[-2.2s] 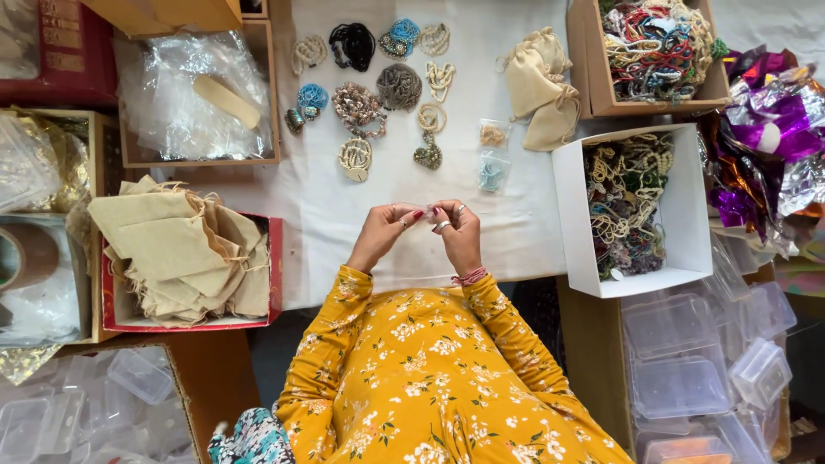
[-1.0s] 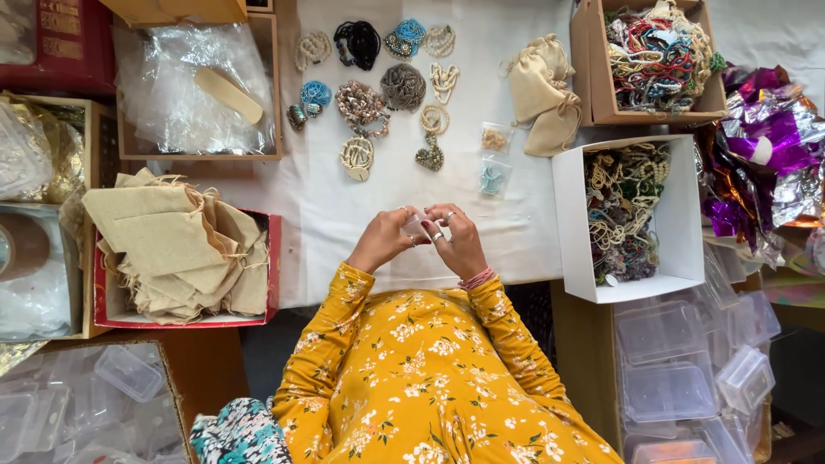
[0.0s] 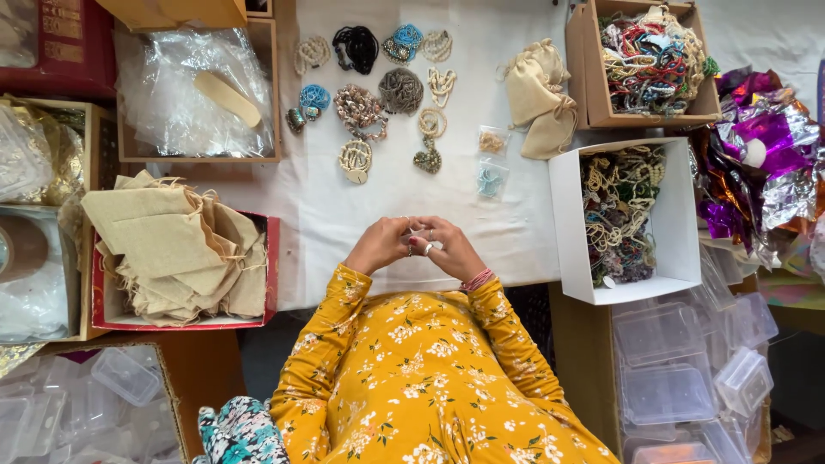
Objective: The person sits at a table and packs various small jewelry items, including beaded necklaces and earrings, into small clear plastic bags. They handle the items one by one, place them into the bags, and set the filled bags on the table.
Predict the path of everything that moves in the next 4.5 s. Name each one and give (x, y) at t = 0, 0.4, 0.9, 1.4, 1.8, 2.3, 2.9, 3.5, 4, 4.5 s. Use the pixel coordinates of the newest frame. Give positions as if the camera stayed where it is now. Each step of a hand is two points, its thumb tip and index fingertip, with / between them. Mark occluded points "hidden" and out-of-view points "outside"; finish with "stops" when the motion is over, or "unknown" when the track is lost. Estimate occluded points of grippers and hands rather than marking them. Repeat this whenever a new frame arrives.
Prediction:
small clear plastic bag: (415, 240) (418, 231) (396, 195) (392, 189) (393, 190) (391, 196) (393, 202) (394, 197) (395, 200) (404, 200)
cream bead strand coil: (432, 124) (432, 124) (432, 124) (436, 115) (452, 128) (439, 120) (446, 149) (448, 166) (427, 191) (424, 200)
left hand: (420, 251)/(417, 233) (427, 249)/(423, 206) (418, 205)/(399, 181) (412, 199)/(388, 176) (414, 203)/(390, 176) (414, 209)/(393, 180) (412, 213)/(392, 185) (417, 215)/(400, 185) stops
right hand: (417, 240)/(414, 235) (422, 225)/(417, 236) (441, 168)/(430, 174) (434, 125)/(445, 111) (467, 139)/(466, 138) (449, 130)/(446, 110) (450, 157)/(451, 144) (462, 161)/(453, 149) (420, 197)/(416, 178) (419, 204)/(413, 189)

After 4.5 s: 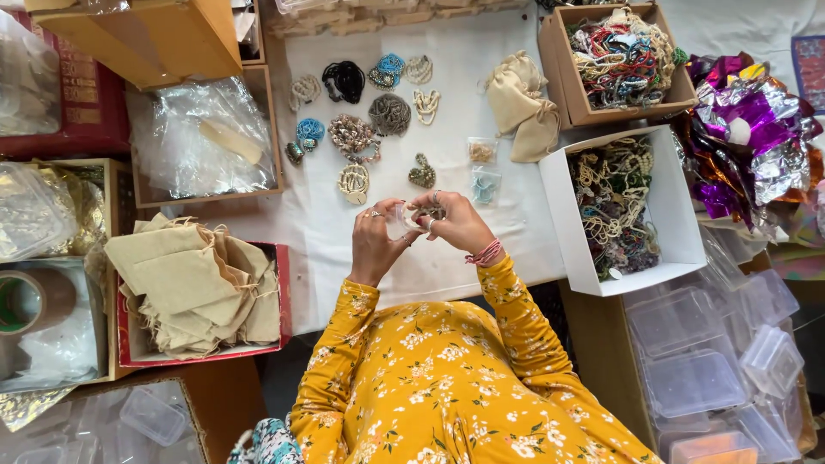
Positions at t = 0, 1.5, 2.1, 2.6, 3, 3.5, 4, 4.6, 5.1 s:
small clear plastic bag: (405, 217) (406, 228) stops
cream bead strand coil: (424, 214) (412, 226) (411, 231) (409, 234) stops
left hand: (420, 231)/(399, 203) (416, 237)/(408, 200) (424, 240)/(407, 197) (419, 237)/(404, 192) (413, 237)/(403, 192) (413, 236)/(399, 190) (423, 239)/(394, 186) (400, 219)/(408, 219) (398, 215)/(410, 215)
right hand: (420, 219)/(412, 206) (413, 230)/(403, 216) (409, 222)/(408, 217) (414, 228)/(410, 221) (408, 232)/(401, 223) (411, 234)/(398, 227) (412, 234)/(404, 222) (419, 217)/(413, 207) (411, 233)/(409, 222)

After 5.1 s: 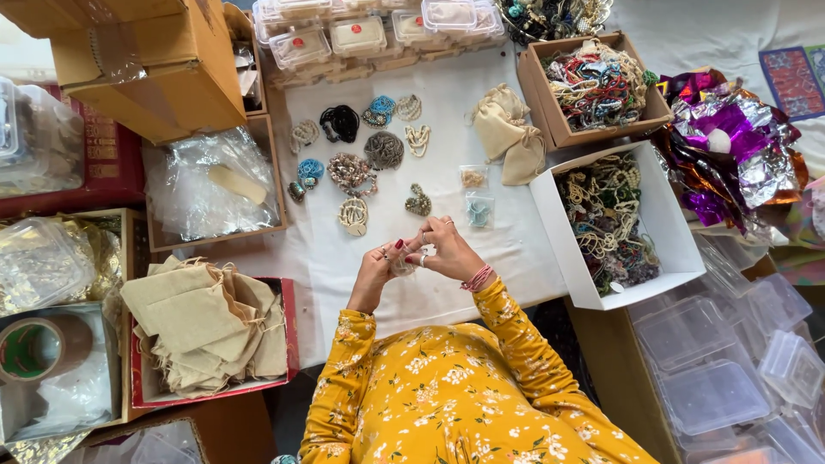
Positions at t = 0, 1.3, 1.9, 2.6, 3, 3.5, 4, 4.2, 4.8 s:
small clear plastic bag: (405, 260) (402, 252) (415, 266) (438, 290) (423, 271) (434, 213) (457, 155) stops
cream bead strand coil: (404, 264) (401, 257) (414, 271) (438, 293) (424, 274) (432, 214) (457, 156) stops
left hand: (398, 244)/(410, 244) (390, 241)/(403, 238) (406, 255)/(418, 254) (433, 285)/(437, 282) (412, 263)/(414, 267) (361, 273)/(359, 272) (360, 285)/(345, 283) (359, 280)/(342, 281) (348, 276)/(328, 276)
right hand: (411, 260)/(408, 250) (412, 251)/(408, 244) (428, 266)/(424, 258) (448, 291)/(447, 281) (436, 268)/(438, 252) (449, 204)/(444, 202) (466, 137)/(470, 128) (386, 129)/(386, 114) (206, 189)/(195, 180)

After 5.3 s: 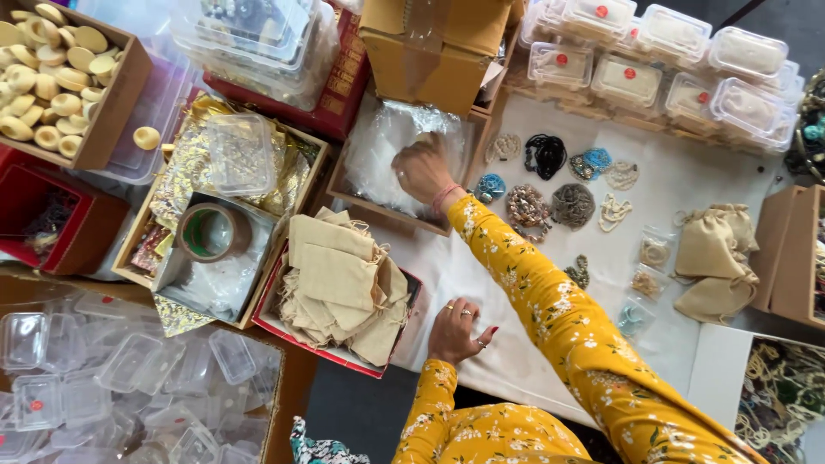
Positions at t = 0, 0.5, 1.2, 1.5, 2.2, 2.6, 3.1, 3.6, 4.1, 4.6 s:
small clear plastic bag: hidden hidden (531, 295) (532, 345) (548, 347) (556, 361) (551, 369) (554, 352) (547, 330) (548, 324)
left hand: (494, 328)/(474, 316) (494, 328)/(475, 317) (496, 341)/(479, 332) (512, 327)/(524, 322) (541, 362)/(550, 351) (543, 355)/(542, 348) (539, 360)/(549, 354) (561, 366)/(571, 320) (558, 340)/(556, 305) (561, 341)/(554, 296)
right hand: (399, 172)/(394, 172) (393, 156)/(392, 152) (534, 294)/(528, 288) (536, 352)/(531, 345) (565, 355)/(570, 333) (572, 377)/(592, 361) (558, 384)/(571, 385) (559, 356)/(557, 343) (579, 321)/(573, 316) (606, 197)/(618, 173)

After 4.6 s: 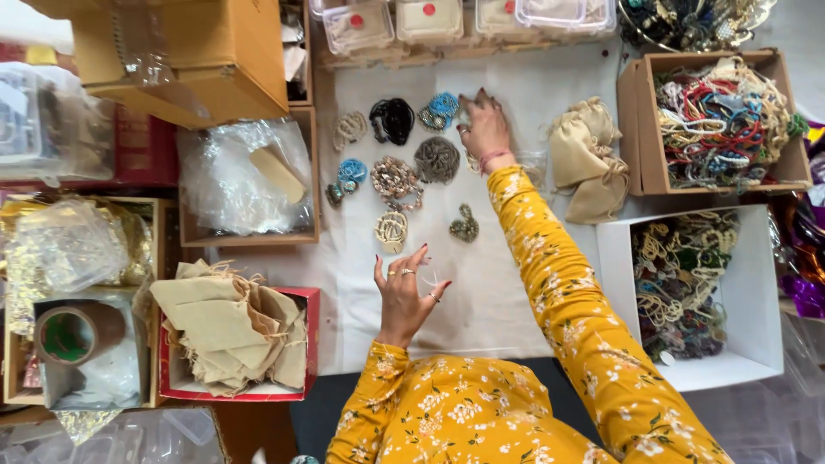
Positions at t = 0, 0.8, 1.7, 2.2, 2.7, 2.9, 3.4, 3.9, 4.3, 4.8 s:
small clear plastic bag: (428, 273) (435, 305) (441, 350) (440, 358) (435, 365) (430, 374) (435, 370) (450, 346) (447, 349) (444, 355)
white and silver bead strand: (474, 108) (514, 260) (445, 339) (441, 346) (437, 352) (432, 361) (437, 360) (450, 341) (447, 346) (442, 352)
left hand: (447, 284)/(424, 246) (459, 300)/(432, 260) (468, 329)/(445, 290) (468, 329)/(440, 286) (468, 336)/(433, 296) (469, 341)/(429, 313) (468, 339)/(434, 300) (454, 314)/(457, 294) (456, 326)/(457, 285) (446, 324)/(453, 283)
right hand: (462, 125)/(463, 98) (524, 242)/(519, 233) (470, 326)/(461, 302) (460, 331)/(461, 322) (448, 346)/(462, 320) (440, 358)/(451, 333) (449, 346)/(450, 340) (466, 334)/(472, 318) stops

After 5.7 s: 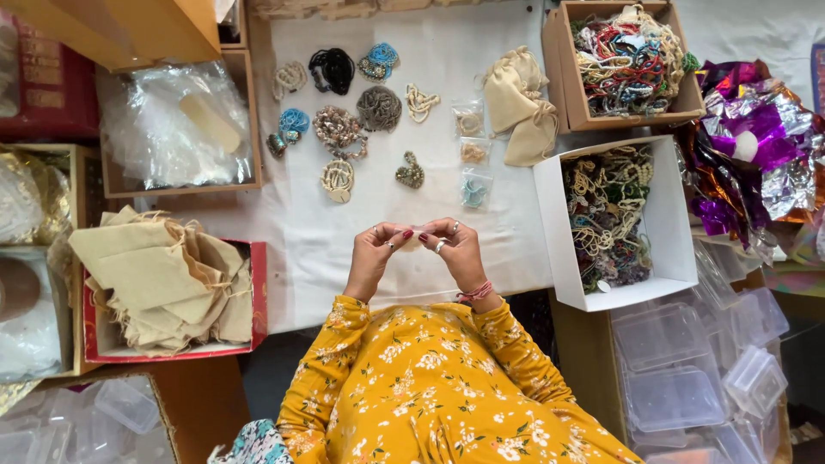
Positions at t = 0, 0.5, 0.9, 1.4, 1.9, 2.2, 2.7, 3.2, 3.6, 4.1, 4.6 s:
small clear plastic bag: (412, 238) (480, 94) (467, 76) stops
white and silver bead strand: (411, 244) (478, 97) (467, 78) stops
small clear plastic bag: hidden hidden hidden hidden hidden hidden (154, 135) (266, 158) (357, 238) (383, 222) (400, 231)
left hand: (403, 232)/(408, 232) (372, 216)/(382, 221) (372, 215)/(385, 220) (366, 209)/(376, 208) (214, 142)/(187, 135) (230, 132)/(203, 121) (162, 118)/(161, 122) (243, 159)/(249, 152) (348, 216)/(351, 213) (381, 223)/(348, 209) (415, 232)/(402, 222)
right hand: (425, 237)/(425, 230) (490, 91)/(486, 84) (482, 65)/(480, 56) (441, 175)/(437, 169) (448, 184)/(438, 178) (447, 186)/(437, 180) (449, 194)/(438, 188) (423, 201)/(413, 194) (398, 235)/(393, 219) (401, 239)/(401, 227) (414, 232)/(414, 231)

